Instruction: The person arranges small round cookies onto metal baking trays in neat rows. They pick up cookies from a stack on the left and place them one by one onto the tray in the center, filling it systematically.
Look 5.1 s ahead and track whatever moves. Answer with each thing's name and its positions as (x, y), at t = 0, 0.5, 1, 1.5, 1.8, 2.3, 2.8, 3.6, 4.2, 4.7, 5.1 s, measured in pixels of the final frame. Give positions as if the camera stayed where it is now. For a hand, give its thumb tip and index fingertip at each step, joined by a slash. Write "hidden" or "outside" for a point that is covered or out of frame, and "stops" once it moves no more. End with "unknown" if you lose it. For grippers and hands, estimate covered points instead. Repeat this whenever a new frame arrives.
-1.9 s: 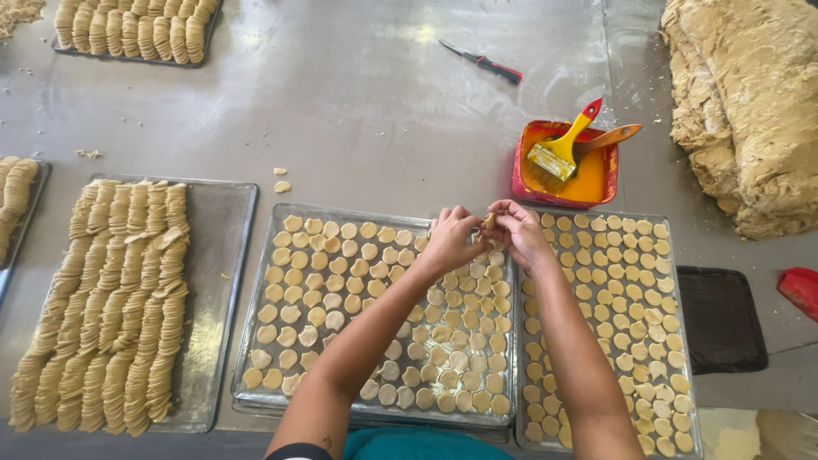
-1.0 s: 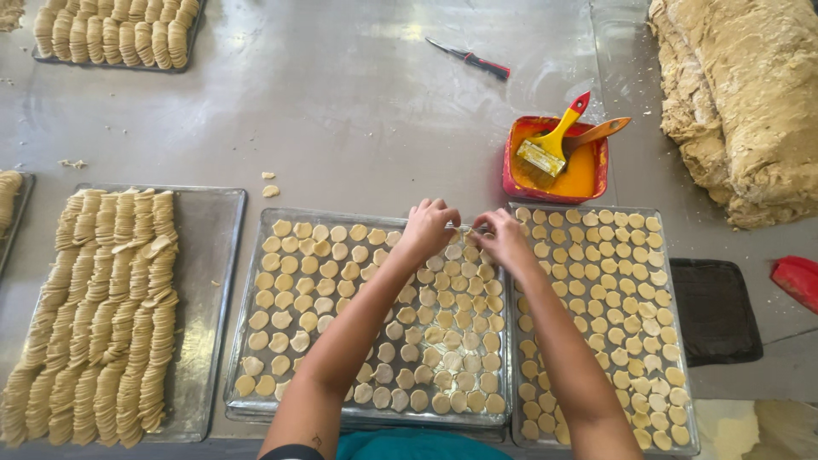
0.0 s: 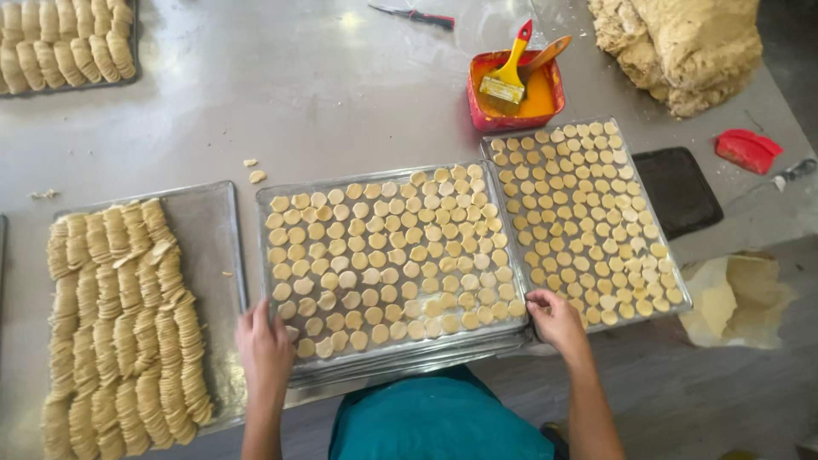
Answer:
metal baking tray filled with round cookies: (390, 262) (393, 260) (404, 255) (469, 260) (501, 256) (594, 248) (593, 236) (569, 226) stops
single round cookie: hidden hidden hidden hidden hidden hidden hidden hidden (274, 331) (257, 346) (260, 340)
left hand: (276, 320)/(266, 300) (271, 354)/(269, 335) (283, 348)/(286, 331) (354, 304)/(350, 293) (381, 225)/(376, 231) (556, 125)/(536, 136) (557, 131)/(531, 130) (522, 206)/(522, 191) (202, 336)/(206, 324) (161, 361)/(166, 347) (25, 410)/(30, 395)
right hand: (531, 302)/(532, 295) (526, 315)/(531, 311) (542, 302)/(541, 303) (592, 313)/(588, 306) (606, 369)/(604, 362) (555, 362)/(567, 357) (549, 335)/(558, 333) (588, 288)/(588, 272) (272, 332)/(271, 322) (246, 335)/(244, 328) (183, 433)/(149, 385)

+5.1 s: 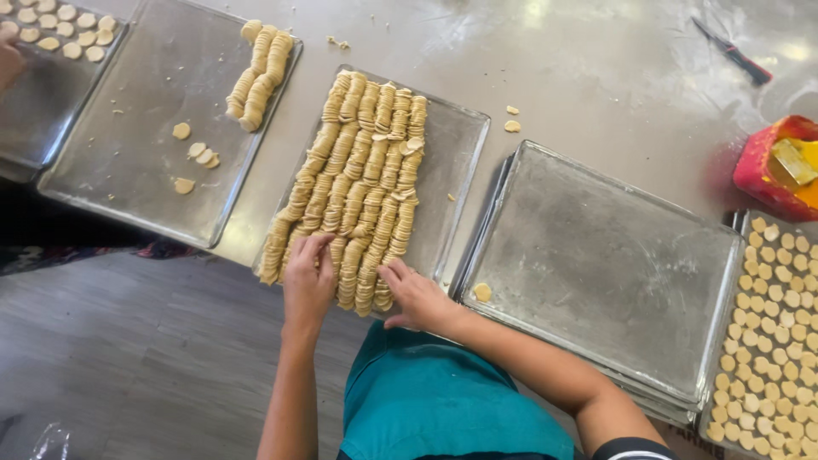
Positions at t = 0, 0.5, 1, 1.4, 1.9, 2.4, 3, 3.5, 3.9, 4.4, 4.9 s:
stack of round cookies: (382, 293) (386, 284) (459, 257) (525, 287) (540, 299) (566, 309) (614, 326) (608, 328) (615, 338) (632, 343) (669, 353)
left hand: (327, 245)/(331, 235) (334, 257)/(340, 245) (428, 254)/(437, 245) (494, 283)/(491, 280) (506, 290)/(511, 286) (534, 307)/(546, 296) (547, 299)/(546, 289) (573, 320)/(582, 310) (534, 304)/(545, 298) (597, 333)/(611, 337) (620, 342)/(632, 343)
right hand: (388, 325)/(382, 271) (386, 307)/(379, 277) (481, 261)/(462, 242) (515, 286)/(515, 277) (532, 301)/(537, 292) (555, 308)/(562, 300) (604, 323)/(604, 320) (596, 324)/(602, 317) (602, 333)/(608, 330) (622, 340)/(624, 339) (667, 349)/(666, 344)

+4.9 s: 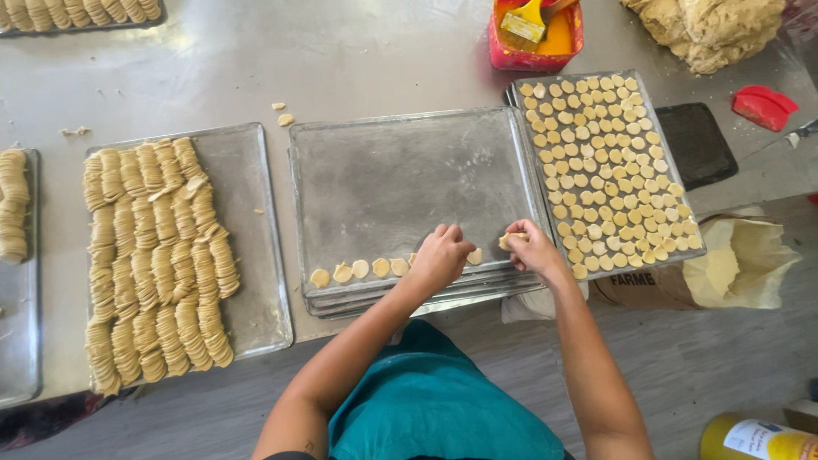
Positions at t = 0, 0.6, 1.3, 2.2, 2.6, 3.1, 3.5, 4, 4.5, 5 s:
stack of round cookies: (514, 239) (527, 239) (542, 233) (547, 255) (561, 253) (571, 244) (576, 246) (582, 221) (499, 219) (348, 251)
left hand: (463, 255)/(472, 250) (496, 257)/(502, 246) (506, 245)/(507, 244) (506, 259)/(504, 256) (506, 265)/(513, 266) (556, 250)/(548, 249) (543, 240)/(545, 244) (547, 268)/(541, 269) (452, 240)/(447, 221) (325, 263)/(322, 252)
right hand: (505, 238)/(505, 234) (515, 237)/(514, 233) (538, 227)/(533, 221) (546, 259)/(544, 247) (558, 259)/(554, 249) (560, 252)/(562, 244) (564, 249)/(564, 239) (576, 224)/(579, 220) (493, 223)/(491, 214) (347, 260)/(342, 248)

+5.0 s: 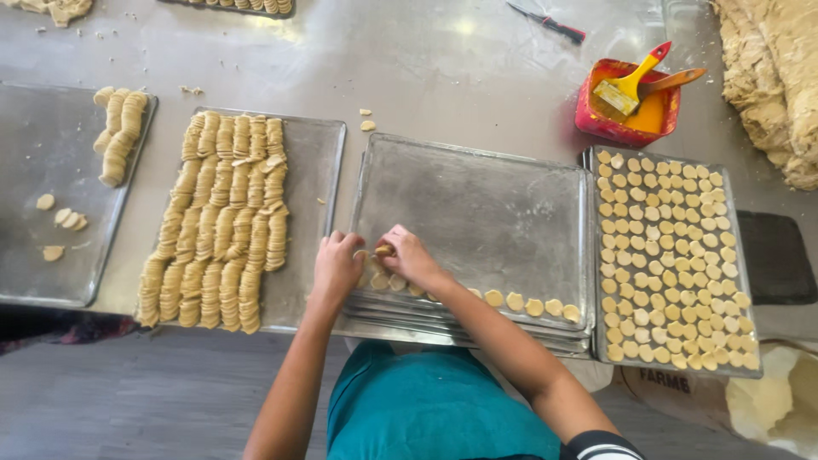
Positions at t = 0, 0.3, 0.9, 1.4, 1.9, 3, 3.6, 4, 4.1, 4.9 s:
stack of round cookies: (383, 249) (396, 242) (409, 241) (426, 242) (434, 245) (470, 264) (473, 261) hidden hidden hidden
left hand: (360, 255)/(360, 244) (370, 256)/(371, 246) (380, 255)/(387, 243) (405, 254)/(407, 239) (406, 255)/(409, 246) (463, 265)/(466, 256) (447, 241)/(454, 233) (444, 243)/(447, 239) (441, 241)/(446, 235) (304, 140)/(310, 124)
right hand: (381, 258)/(379, 245) (388, 249)/(393, 241) (407, 243)/(408, 235) (425, 241)/(425, 238) (438, 244)/(438, 239) (474, 258)/(472, 254) (478, 265)/(475, 257) (460, 266)/(466, 255) (465, 251)/(465, 240) (316, 244)/(319, 233)

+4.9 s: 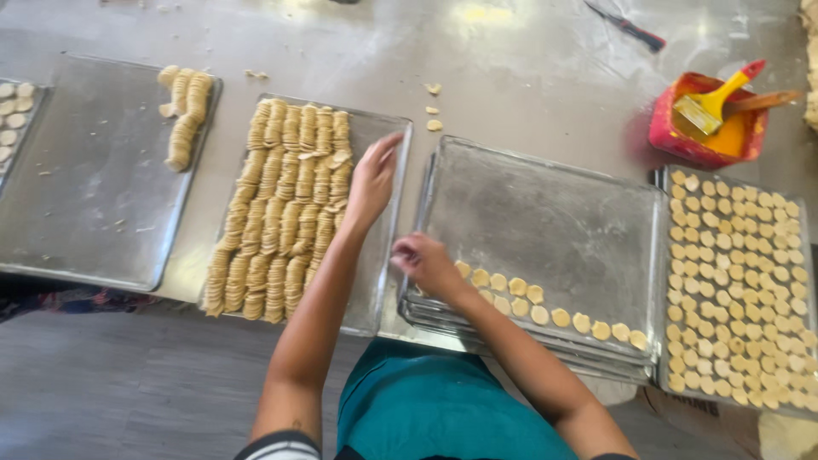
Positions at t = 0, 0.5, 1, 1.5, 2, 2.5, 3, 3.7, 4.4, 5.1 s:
stack of round cookies: (346, 243) (348, 245) (351, 243) (458, 246) (561, 298) (593, 297) (617, 306) (641, 314) (648, 317) (565, 285)
left hand: (392, 154)/(398, 137) (267, 247)/(276, 231) (309, 243)/(318, 231) (423, 234)/(426, 222) (541, 294)/(541, 287) (563, 296)/(572, 289) (589, 308)/(595, 299) (613, 312)/(616, 309) (620, 315)/(630, 307) (553, 284)/(552, 277)
right hand: (394, 261)/(396, 248) (347, 277)/(339, 229) (343, 279)/(343, 235) (483, 250)/(448, 226) (554, 301)/(551, 289) (588, 299)/(586, 290) (613, 309)/(612, 298) (635, 320)/(636, 310) (644, 325)/(643, 315) (573, 281)/(563, 273)

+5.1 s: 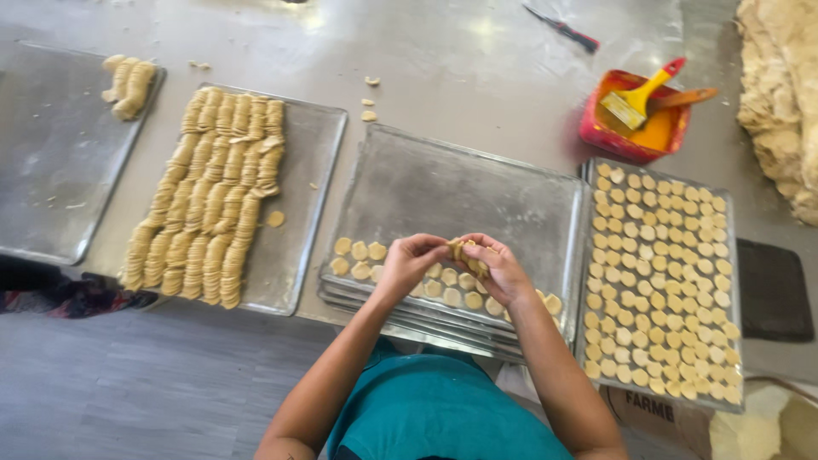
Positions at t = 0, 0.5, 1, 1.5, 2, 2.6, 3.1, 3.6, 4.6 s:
stack of round cookies: (469, 256) (370, 223) (402, 225) (437, 220) (423, 228) (440, 233) (476, 234) (504, 242) (529, 254)
left hand: (446, 250)/(448, 244) (345, 222)/(346, 215) (361, 225)/(366, 218) (404, 236)/(407, 230) (396, 227)/(403, 219) (411, 232)/(415, 224) (438, 237)/(439, 231) (464, 251)/(461, 244) (483, 249)/(496, 249)
right hand: (469, 248)/(462, 242) (361, 231)/(361, 221) (390, 228)/(391, 223) (442, 206)/(431, 211) (416, 237)/(413, 226) (436, 238)/(436, 225) (465, 241)/(466, 231) (486, 240)/(486, 237) (521, 260)/(523, 255)

